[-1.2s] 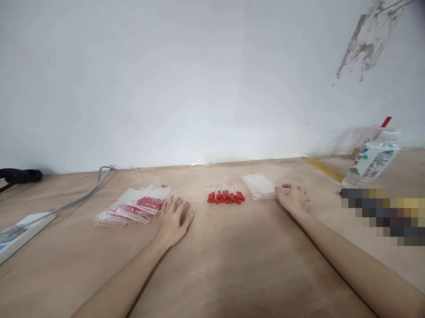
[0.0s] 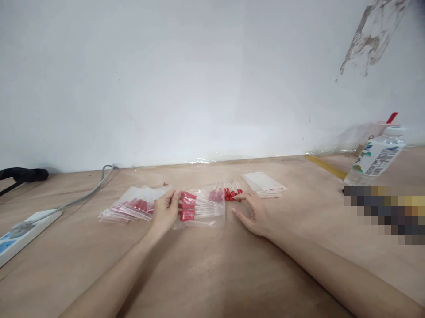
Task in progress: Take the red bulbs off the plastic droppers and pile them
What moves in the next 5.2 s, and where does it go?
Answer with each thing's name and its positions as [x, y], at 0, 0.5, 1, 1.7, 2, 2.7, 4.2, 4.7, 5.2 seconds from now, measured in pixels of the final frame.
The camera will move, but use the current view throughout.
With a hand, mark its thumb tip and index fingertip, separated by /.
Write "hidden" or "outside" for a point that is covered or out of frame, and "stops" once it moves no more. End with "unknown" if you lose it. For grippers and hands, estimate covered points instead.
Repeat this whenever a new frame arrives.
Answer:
clear zip bag: [201, 208] [230, 218] [234, 218] [231, 227] [230, 229] [229, 222] [228, 220] [224, 216] [225, 217]
bunch of red-bulb droppers: hidden hidden hidden hidden hidden hidden [217, 217] [176, 197] [196, 189]
left hand: [182, 191]/[185, 198] [216, 215]/[215, 208] [222, 218]/[219, 208] [221, 217]/[221, 212] [210, 215]/[211, 204] [211, 216]/[218, 213] [217, 219]/[220, 220] [170, 199]/[173, 197] [202, 189]/[199, 188]
right hand: [236, 210]/[234, 200] [238, 209]/[236, 194] [220, 212]/[213, 216] [219, 212]/[216, 216] [220, 213]/[216, 218] [232, 233]/[227, 215] [234, 223]/[224, 213] [235, 223]/[227, 213] [236, 224]/[228, 213]

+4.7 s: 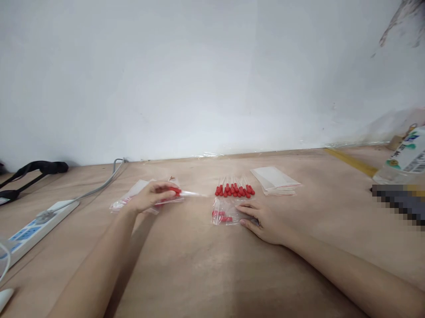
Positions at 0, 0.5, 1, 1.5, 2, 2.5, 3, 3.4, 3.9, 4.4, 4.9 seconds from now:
clear zip bag: [231, 212] [232, 213] [232, 213] [232, 213] [231, 216] [231, 216] [231, 216] [231, 216] [231, 216] [231, 221] [232, 222]
bunch of red-bulb droppers: [181, 192] [202, 184] [209, 190] [211, 190] [211, 190] [211, 190] [211, 190] hidden hidden hidden hidden
bunch of red-bulb droppers: [224, 216] [224, 216] [224, 216] [224, 216] [221, 219] [205, 206] [177, 180] [200, 189] [202, 189] stops
left hand: [176, 194]/[179, 191] [208, 183]/[206, 182] [207, 187]/[207, 185] [210, 212]/[212, 210] [225, 225]/[230, 214] [198, 207]/[203, 205] [179, 183]/[177, 181] [204, 189]/[203, 190] [205, 196]/[205, 186] [212, 219]/[221, 203] [213, 207]/[215, 205]
right hand: [243, 220]/[235, 209] [244, 221]/[235, 209] [244, 221]/[236, 210] [243, 222]/[235, 210] [239, 217]/[232, 213] [243, 220]/[235, 212] [243, 221]/[235, 213] [243, 220]/[234, 214] [243, 221]/[235, 213] [243, 233]/[234, 211] [243, 235]/[233, 214]

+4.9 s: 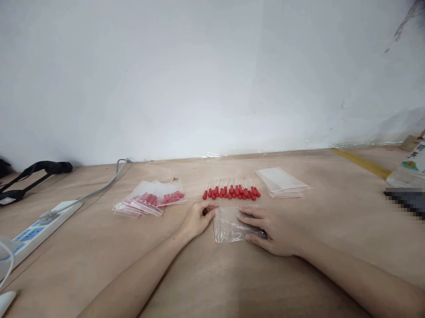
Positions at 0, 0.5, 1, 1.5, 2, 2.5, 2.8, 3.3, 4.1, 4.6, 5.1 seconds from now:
clear zip bag: [236, 225] [237, 227] [242, 228] [265, 205] [290, 181] stops
clear zip bag: [171, 193] [171, 193] [171, 193] [170, 193] [168, 184] [234, 217] [242, 219] [243, 222] [242, 226] [241, 224] [239, 220]
left hand: [217, 209]/[219, 207] [225, 237]/[233, 218] [219, 232]/[227, 212] [168, 203]/[177, 193] [167, 183]/[166, 187] [217, 202]/[215, 209] [223, 211]/[218, 215] [227, 219]/[215, 207] [224, 214]/[218, 205] [216, 213]/[223, 211] [223, 213]/[230, 215]
right hand: [249, 238]/[238, 216] [250, 242]/[240, 216] [251, 215]/[254, 214] unknown

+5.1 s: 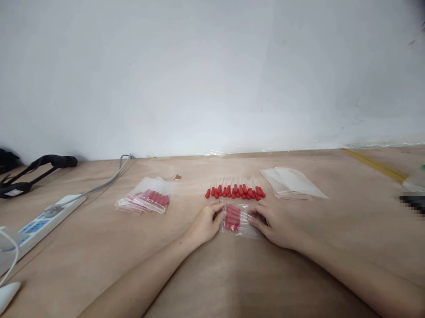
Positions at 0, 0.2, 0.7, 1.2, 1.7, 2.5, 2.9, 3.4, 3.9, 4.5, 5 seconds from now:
bunch of red-bulb droppers: [236, 213] [236, 214] [230, 212] [212, 208] [184, 175] [207, 190] stops
bunch of red-bulb droppers: [236, 225] [236, 227] [237, 228] [238, 229] [238, 229] [238, 229] [238, 229] [238, 229] [238, 229] [235, 226] [228, 221]
left hand: [227, 213]/[233, 215] [232, 216]/[234, 212] [228, 215]/[231, 210] [211, 208]/[214, 205] [181, 178]/[183, 175] [208, 199]/[207, 188] [208, 197]/[209, 185] [208, 204]/[210, 199] [229, 220]/[236, 217] [233, 232]/[240, 223] [227, 224]/[228, 221]
right hand: [251, 218]/[250, 219] [251, 219]/[249, 219] [250, 217]/[248, 218] [253, 217]/[250, 215] [253, 216]/[250, 216] [253, 216]/[250, 215] [254, 217]/[250, 216] [255, 216]/[251, 216] [255, 213]/[250, 215] [251, 224]/[248, 218] [252, 229]/[247, 219]

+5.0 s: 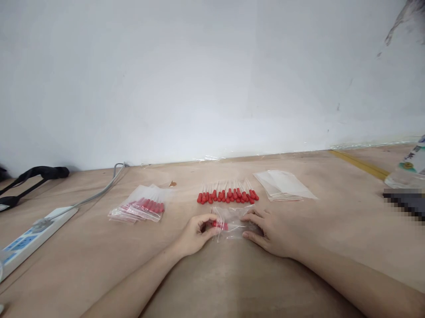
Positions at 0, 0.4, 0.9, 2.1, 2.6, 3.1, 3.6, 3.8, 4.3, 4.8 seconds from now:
clear zip bag: [236, 223] [232, 224] [232, 223] [232, 223] [232, 223] [232, 223] [234, 227] [234, 229] [238, 229] [285, 167]
bunch of red-bulb droppers: [223, 226] [161, 175] [203, 191] [205, 191] [202, 192] [202, 192] [199, 196] stops
left hand: [222, 229]/[223, 226] [158, 179]/[158, 174] [208, 190]/[212, 190] [211, 193]/[210, 189] [203, 196]/[207, 194] [208, 191]/[206, 193] [218, 233]/[228, 220] [219, 241]/[229, 225] [215, 236]/[218, 210] [220, 245]/[218, 209]

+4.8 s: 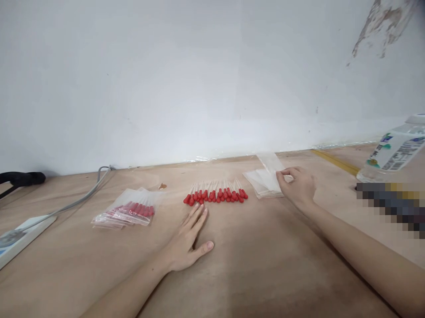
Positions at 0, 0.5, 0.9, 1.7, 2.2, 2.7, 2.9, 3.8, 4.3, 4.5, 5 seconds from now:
clear zip bag: [271, 166] [274, 180] stops
clear zip bag: [141, 204] [141, 204] [141, 204] [160, 199] [238, 226] [236, 223] [236, 224] [239, 228] [237, 227] [237, 224] [236, 223]
left hand: [211, 245]/[209, 210] [209, 239]/[210, 214] [152, 220]/[160, 198] [147, 183]/[151, 182] [224, 209]/[227, 214] [224, 224]/[222, 217] [226, 226]/[223, 216] [215, 220]/[217, 226] [209, 223]/[212, 224] [211, 222]/[215, 221] [227, 232]/[224, 221]
right hand: [277, 174]/[279, 177] [249, 213]/[244, 207] [245, 231]/[235, 220] [245, 223]/[237, 211] [244, 233]/[236, 210] [246, 225]/[234, 219] [236, 221]/[227, 221] [225, 217]/[221, 224] [235, 215]/[230, 218] [245, 231]/[243, 222] [246, 231]/[240, 219]

